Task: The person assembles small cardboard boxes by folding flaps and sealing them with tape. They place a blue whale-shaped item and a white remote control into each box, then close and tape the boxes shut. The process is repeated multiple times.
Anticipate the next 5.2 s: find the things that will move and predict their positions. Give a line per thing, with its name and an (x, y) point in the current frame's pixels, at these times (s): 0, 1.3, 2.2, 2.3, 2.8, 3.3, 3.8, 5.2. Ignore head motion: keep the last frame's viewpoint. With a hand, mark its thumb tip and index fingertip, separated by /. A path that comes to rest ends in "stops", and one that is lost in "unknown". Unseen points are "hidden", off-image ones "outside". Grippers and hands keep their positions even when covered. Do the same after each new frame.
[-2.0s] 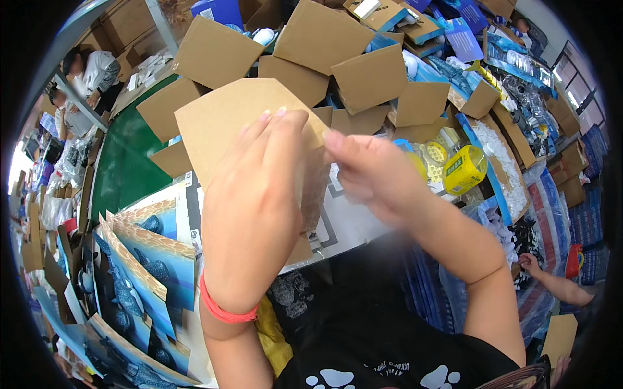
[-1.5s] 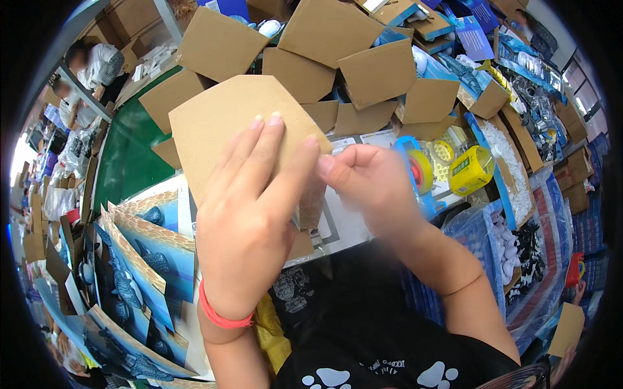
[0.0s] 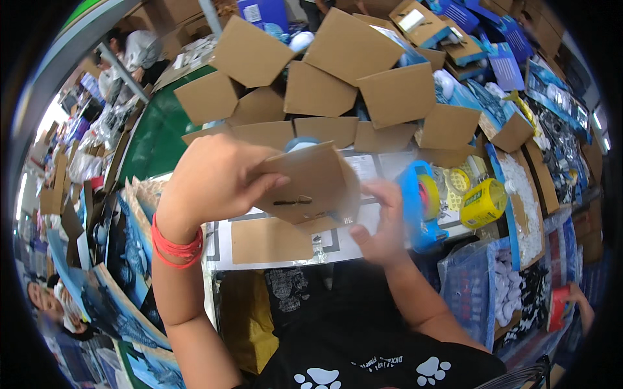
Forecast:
cardboard box insert with blue whale toy: (307, 183) (348, 185) (357, 196) (357, 196) (347, 187) (338, 186) (344, 187) (353, 177)
strip of clear tape: hidden hidden (438, 248) (432, 250) (432, 204) (379, 198) (378, 200) hidden
left hand: (271, 181)/(272, 158) (358, 205)/(339, 165) (350, 195)/(338, 161) (349, 195)/(339, 161) (355, 198)/(356, 161) (352, 200)/(354, 165) (356, 199)/(354, 162) (348, 153)/(342, 132)
right hand: (346, 216)/(366, 185) (454, 219)/(453, 218) (442, 251)/(438, 253) (434, 254)/(433, 256) (433, 204)/(438, 205) (377, 196)/(405, 193) (363, 200)/(376, 194) (437, 253)/(435, 259)

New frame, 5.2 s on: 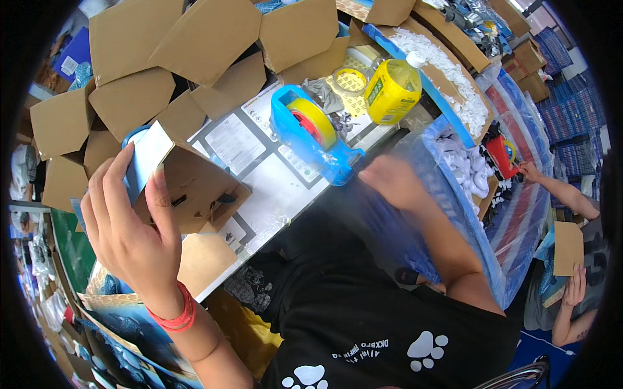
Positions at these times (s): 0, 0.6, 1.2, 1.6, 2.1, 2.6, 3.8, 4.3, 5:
cardboard box insert with blue whale toy: (177, 185) (172, 172) (180, 177) (184, 176) (183, 174) (189, 187) (184, 212) (189, 208) (190, 220)
strip of clear tape: (359, 173) (257, 147) (205, 165) (224, 168) (214, 137) hidden hidden hidden hidden
left hand: (152, 166)/(131, 149) (173, 165)/(133, 152) (184, 177)/(142, 165) (183, 185)/(147, 160) (173, 166)/(158, 130) (165, 128)/(158, 103) (177, 266)/(153, 242) (206, 235)/(177, 235) (424, 260)/(456, 244)
right hand: (363, 176)/(366, 180) (241, 133)/(264, 134) (185, 154)/(223, 168) (205, 147)/(224, 158) (217, 150)/(218, 144) (225, 169)/(212, 163) (506, 155)/(501, 157) (461, 179)/(484, 173) (457, 265)/(449, 201)

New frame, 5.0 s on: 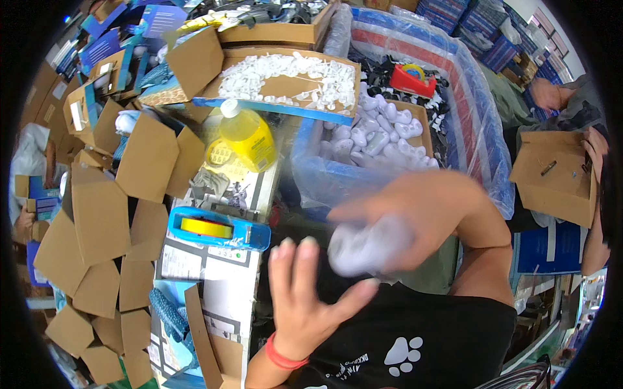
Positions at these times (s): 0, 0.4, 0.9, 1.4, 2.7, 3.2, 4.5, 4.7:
white remote control: (368, 246) (288, 299) (252, 323) (223, 327) (222, 335) (205, 340) (189, 314) (189, 316)
small white plastic fastener: hidden hidden hidden hidden (211, 346) (229, 344) hidden hidden
left hand: (354, 282)/(359, 263) (288, 293)/(259, 283) (273, 306)/(248, 344) (204, 343)/(203, 297) (216, 340)/(222, 325) (227, 347)/(225, 345) (199, 317)/(181, 301) (200, 318)/(182, 302)
right hand: (389, 267)/(340, 216) (369, 324)/(281, 279) (339, 81)/(344, 77) (337, 74)/(346, 71) (233, 343)/(200, 342) (247, 347)/(225, 335) (214, 294)/(220, 292) (208, 291)/(216, 296)

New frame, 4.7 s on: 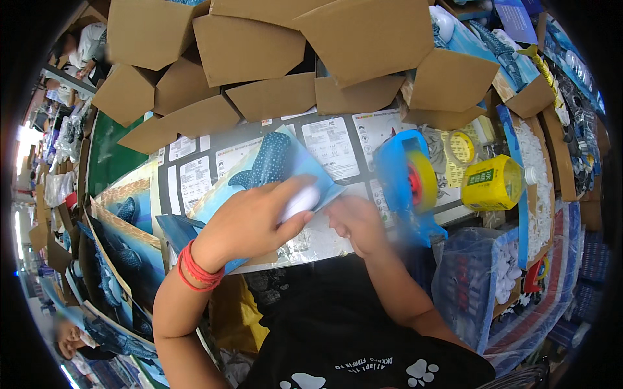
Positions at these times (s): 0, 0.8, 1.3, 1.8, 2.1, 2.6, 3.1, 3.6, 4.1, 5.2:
white remote control: (298, 202) (297, 197) (308, 184) (310, 184) (312, 186) (312, 188) (313, 187) stops
left hand: (308, 220)/(310, 183) (311, 217)/(309, 176) (319, 206)/(315, 164) (318, 210)/(318, 165) (318, 208)/(322, 167) (319, 209)/(321, 169) (320, 209)/(322, 169) (320, 210)/(322, 169) (322, 211)/(325, 170) (318, 204)/(324, 172)
right hand: (332, 203)/(326, 211) (333, 199)/(335, 199) (331, 200)/(339, 203) (332, 200)/(338, 204) (340, 195)/(330, 210) (335, 212)/(331, 207) (332, 208)/(335, 208) (325, 215)/(330, 211) (333, 211)/(342, 197) (334, 202)/(342, 197)

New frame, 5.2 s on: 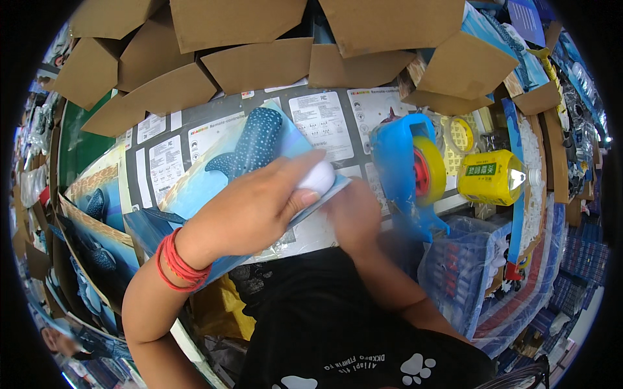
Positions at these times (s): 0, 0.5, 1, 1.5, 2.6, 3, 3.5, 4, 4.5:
cardboard box insert with blue whale toy: (241, 183) (239, 186) (236, 200) (228, 193) (217, 205) (217, 205) (217, 205) (217, 205) (224, 211)
white remote control: (314, 180) (309, 184) (304, 188) (294, 188) (276, 211) (276, 211) (276, 211) (276, 211) (287, 194)
right hand: (327, 189)/(335, 182) (328, 190)/(337, 186) (398, 248)/(391, 233) (524, 162)/(526, 163) (340, 255)/(323, 259) (285, 265)/(287, 230) (310, 270)/(311, 227) (306, 271)/(309, 262) (296, 225)/(303, 228)

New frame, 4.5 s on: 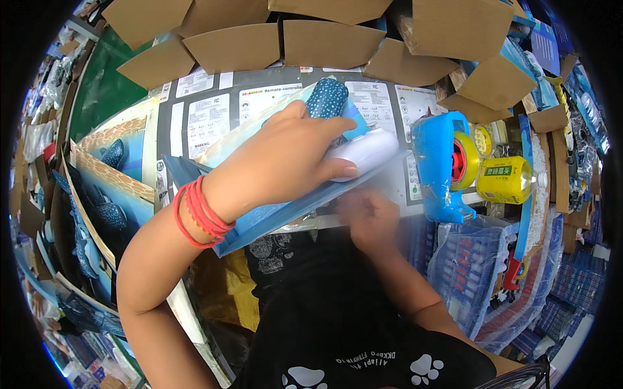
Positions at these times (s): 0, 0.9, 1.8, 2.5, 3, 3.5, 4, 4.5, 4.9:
cardboard box insert with blue whale toy: (277, 170) (288, 205) (297, 204) (294, 209) (294, 214) (298, 208) stops
white remote control: (362, 154) (364, 155) (380, 152) (369, 159) stops
left hand: (340, 169)/(344, 137) (364, 159)/(357, 125) (369, 182)/(349, 128) (376, 168)/(347, 134) (373, 166)/(344, 138) (378, 166)/(348, 126) stops
right hand: (343, 196)/(347, 201) (358, 189)/(363, 195) (354, 185)/(343, 187) (359, 193)/(360, 189) (360, 192)/(367, 177) (357, 195)/(365, 182) (351, 193)/(364, 181) (355, 188)/(364, 179) (355, 184)/(345, 180)

